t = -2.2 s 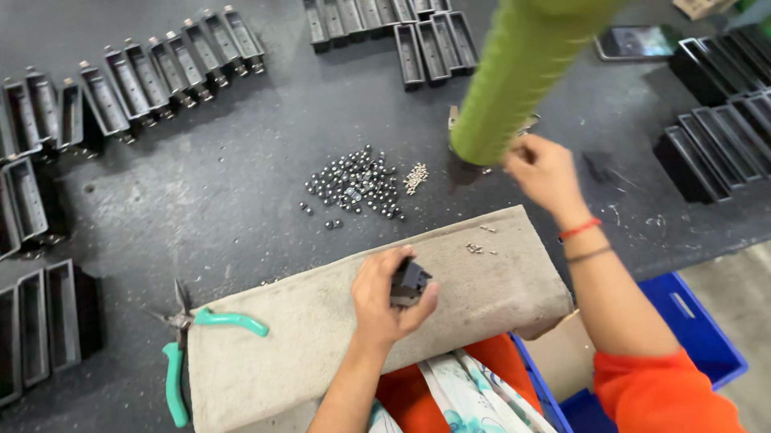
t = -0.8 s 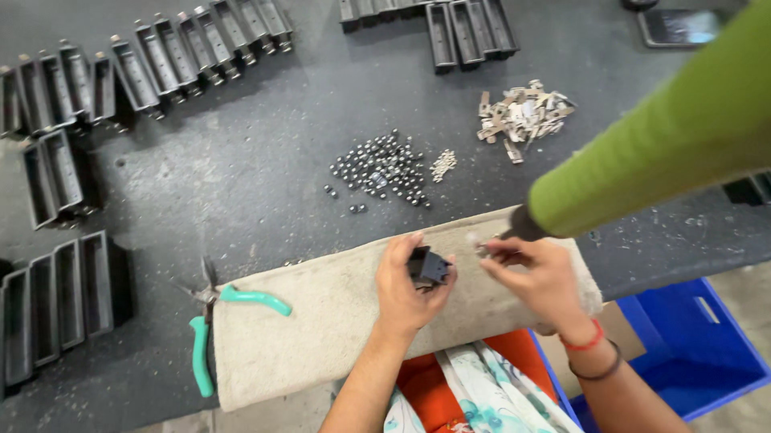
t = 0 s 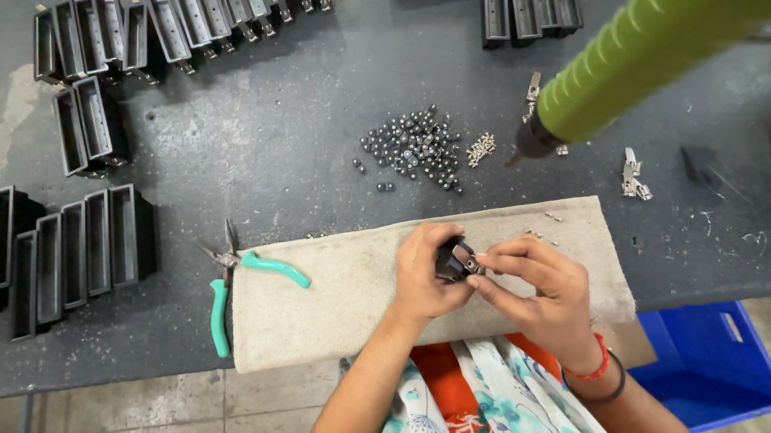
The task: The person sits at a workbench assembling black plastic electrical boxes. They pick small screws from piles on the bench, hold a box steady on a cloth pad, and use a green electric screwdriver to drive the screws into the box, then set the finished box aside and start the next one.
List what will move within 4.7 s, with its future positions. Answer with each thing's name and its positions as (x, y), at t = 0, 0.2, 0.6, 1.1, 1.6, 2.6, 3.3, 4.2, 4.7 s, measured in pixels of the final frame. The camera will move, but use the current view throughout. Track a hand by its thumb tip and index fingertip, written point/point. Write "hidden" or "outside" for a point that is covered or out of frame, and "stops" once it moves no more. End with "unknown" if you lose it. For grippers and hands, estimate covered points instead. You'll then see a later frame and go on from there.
green electric screwdriver: (632, 60) (632, 60) (632, 60) (632, 60) (632, 60) (632, 60) (632, 60) (632, 60) (639, 180)
black plastic box: (454, 261) (452, 264) (449, 273) (455, 282) (452, 276) (450, 288) (449, 285) (451, 286) (462, 296)
silver metal clip: (466, 260) (462, 265) (455, 270) (461, 279) (460, 273) (457, 284) (454, 286) (456, 286) (468, 293)
small silver screw: hidden hidden hidden hidden (489, 167) (487, 191) (457, 294) (463, 283) (465, 287)
left hand: (478, 269)/(459, 228) (481, 277)/(452, 235) (492, 276)/(459, 243) (493, 280)/(462, 251) (492, 275)/(460, 243) (484, 288)/(453, 260) (482, 292)/(455, 254) (482, 287)/(455, 257) (495, 294)/(463, 266)
right hand: (475, 284)/(483, 258) (474, 287)/(479, 264) (470, 295)/(476, 272) (493, 159)/(492, 151) (492, 171)/(493, 161) (494, 197)/(496, 186) (470, 298)/(464, 285) (479, 284)/(484, 273) unknown

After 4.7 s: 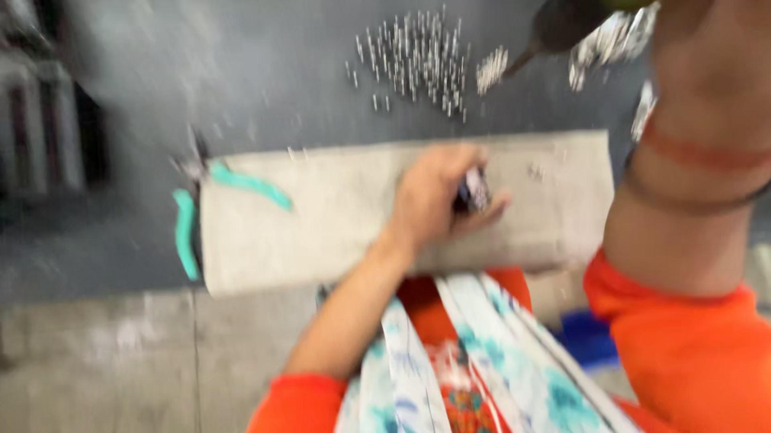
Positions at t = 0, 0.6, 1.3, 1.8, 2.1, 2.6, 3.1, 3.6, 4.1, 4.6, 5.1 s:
green electric screwdriver: outside (672, 193) (650, 190) (576, 156) (572, 151) (674, 113) outside outside outside (704, 76) (700, 42)
black plastic box: (470, 192) (465, 181) (460, 179) (414, 134) (403, 126) (436, 173) (474, 235) (463, 187) (448, 163) (454, 156) (452, 151)
silver metal clip: (477, 189) (476, 179) (475, 176) (452, 148) (441, 142) (460, 176) (472, 238) hidden hidden hidden hidden
left hand: (505, 195)/(479, 152) (507, 187)/(477, 140) (500, 189)/(474, 138) (479, 157)/(452, 107) (470, 139)/(443, 104) (483, 174)/(461, 132) (531, 250)/(488, 195) (484, 195)/(475, 142) (469, 177)/(449, 126) (470, 174)/(452, 119) (466, 172)/(448, 116)

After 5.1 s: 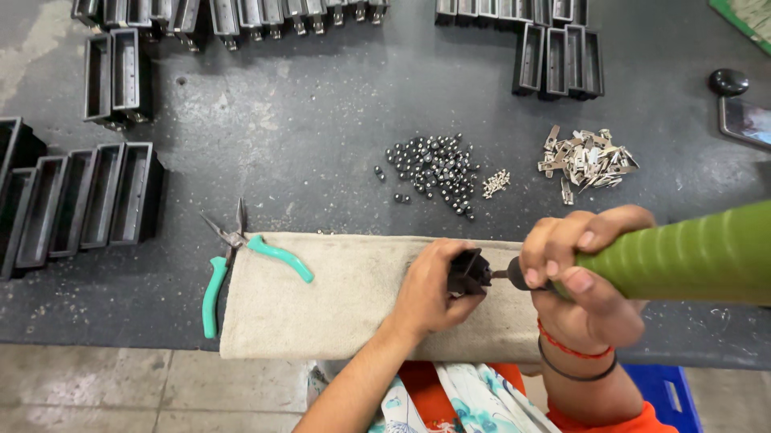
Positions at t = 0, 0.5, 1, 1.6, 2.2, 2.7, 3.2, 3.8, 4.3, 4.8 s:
green electric screwdriver: (669, 259) (678, 154) stops
black plastic box: (467, 273) (452, 274) (444, 272) (456, 277) (459, 278) (458, 282) (459, 279) (466, 285) (471, 289) (471, 276)
silver metal clip: hidden hidden hidden hidden hidden (540, 216) (478, 279) (467, 286) (478, 287) (476, 275)
left hand: (478, 292)/(467, 245) (468, 284)/(452, 243) (463, 280)/(447, 240) (472, 289)/(456, 249) (471, 292)/(457, 251) (470, 298)/(456, 254) (471, 298)/(460, 249) (490, 289)/(465, 247) (502, 292)/(488, 258) (501, 285)/(487, 250)
right hand: (577, 272)/(588, 251) (595, 210)/(576, 188) (562, 188)/(573, 186) (549, 213)/(559, 191) (540, 227)/(541, 206) (546, 230)/(550, 219) (480, 303)/(495, 276) (472, 309)/(485, 285) (532, 241)/(528, 229) (508, 187)/(508, 182)

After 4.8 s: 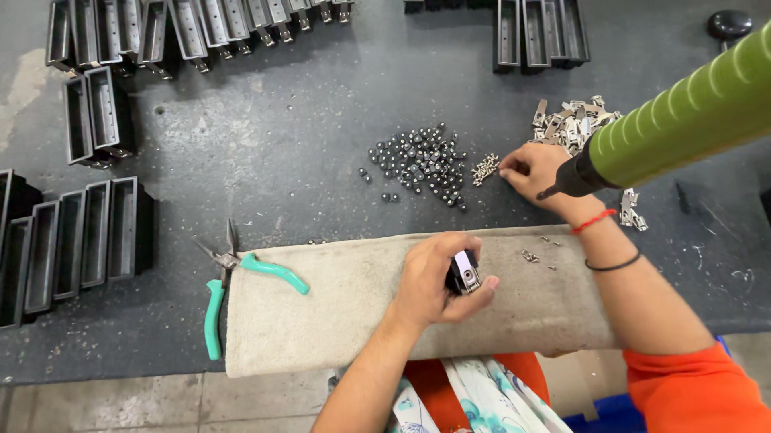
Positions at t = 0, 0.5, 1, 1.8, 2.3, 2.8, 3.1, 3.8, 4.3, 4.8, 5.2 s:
green electric screwdriver: (681, 114) (681, 114) (681, 114) (681, 114) (681, 114) (643, 243) (642, 268) (624, 263) (589, 245) (613, 214) (736, 148)
black plastic box: (461, 273) (462, 274) (465, 274) (471, 269) (471, 268) (470, 269) (469, 269) (472, 268) (469, 266) (469, 269) (494, 259)
silver metal clip: (466, 271) (465, 270) (465, 270) (469, 263) (468, 266) (468, 269) (468, 269) (466, 266) (457, 259) (461, 271) (510, 258)
small silver screw: hidden (501, 176) (469, 267) (467, 267) (469, 270) (469, 272) (471, 270) (470, 269) (461, 262) (464, 273) hidden
left hand: (494, 278)/(474, 244) (488, 276)/(472, 241) (488, 280)/(474, 238) (490, 279)/(474, 232) (490, 273)/(472, 236) (490, 277)/(472, 238) (490, 278)/(473, 237) (490, 275)/(472, 236) (480, 269)/(460, 230) (486, 284)/(459, 236) (497, 288)/(482, 229)
right hand: (500, 170)/(500, 165) (503, 178)/(502, 172) (485, 279)/(482, 263) (483, 287)/(475, 269) (598, 230)/(613, 208) (662, 224)/(672, 202) (649, 262)/(665, 237) (602, 257)/(630, 229) (570, 254)/(602, 211) (615, 237)/(607, 192) (555, 265)/(554, 254)

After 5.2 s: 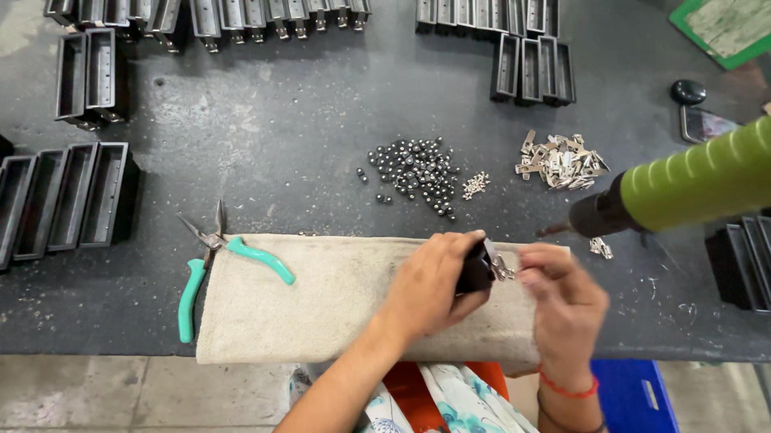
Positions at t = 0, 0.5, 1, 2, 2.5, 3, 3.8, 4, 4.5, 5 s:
black plastic box: (476, 268) (474, 275) (427, 253) (183, 90) (153, 69) (150, 80) stops
black plastic box: (506, 67) (506, 67) (506, 67) (506, 67) (506, 67) hidden hidden hidden hidden (492, 115)
silver metal clip: (498, 262) (500, 268) (437, 311) hidden hidden hidden hidden hidden hidden hidden
left hand: (481, 290)/(476, 231) (494, 298)/(478, 243) (391, 246)/(390, 218) (164, 73)/(154, 70) (131, 33)/(129, 35) (338, 159)/(339, 150) unknown
right hand: (537, 272)/(537, 263) (517, 293)/(520, 273) (444, 296)/(442, 280) (499, 282)/(508, 263) (534, 274)/(540, 267) (579, 256)/(579, 252) (577, 260)/(575, 255) (571, 264)/(569, 260) (571, 260)/(568, 258) (575, 265)/(571, 261)

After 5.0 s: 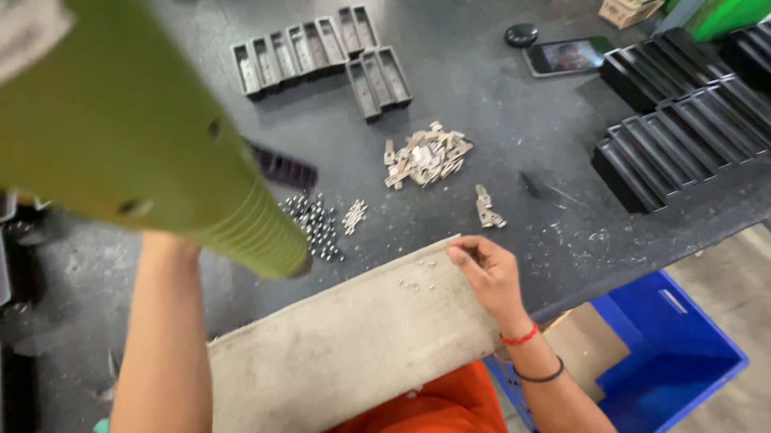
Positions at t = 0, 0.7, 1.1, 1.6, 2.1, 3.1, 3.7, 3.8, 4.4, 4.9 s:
green electric screwdriver: (127, 144) (127, 144) (127, 144) (127, 144) (127, 144) (360, 267) (338, 268) (341, 266) (329, 276) (373, 269)
black plastic box: (277, 166) (218, 421) (218, 421) (218, 421) (331, 366) (343, 328) stops
dark round-headed fastener: hidden hidden hidden hidden hidden (248, 284) (233, 268) (234, 269) (233, 271) (292, 322)
left hand: (212, 139)/(235, 139) outside/(264, 392) outside outside/(219, 431) (360, 410)/(315, 349) (249, 286)/(240, 282) (232, 274)/(229, 265) (234, 275)/(230, 266) (234, 276)/(229, 268) (287, 329)/(280, 318)
right hand: (454, 251)/(452, 248) (442, 257)/(444, 260) (433, 262)/(435, 263) (438, 259)/(440, 258) (418, 223)/(415, 212) (291, 299)/(302, 259) (281, 284)/(297, 257) (281, 284)/(296, 256) (257, 304)/(276, 277) (297, 293)/(321, 263)

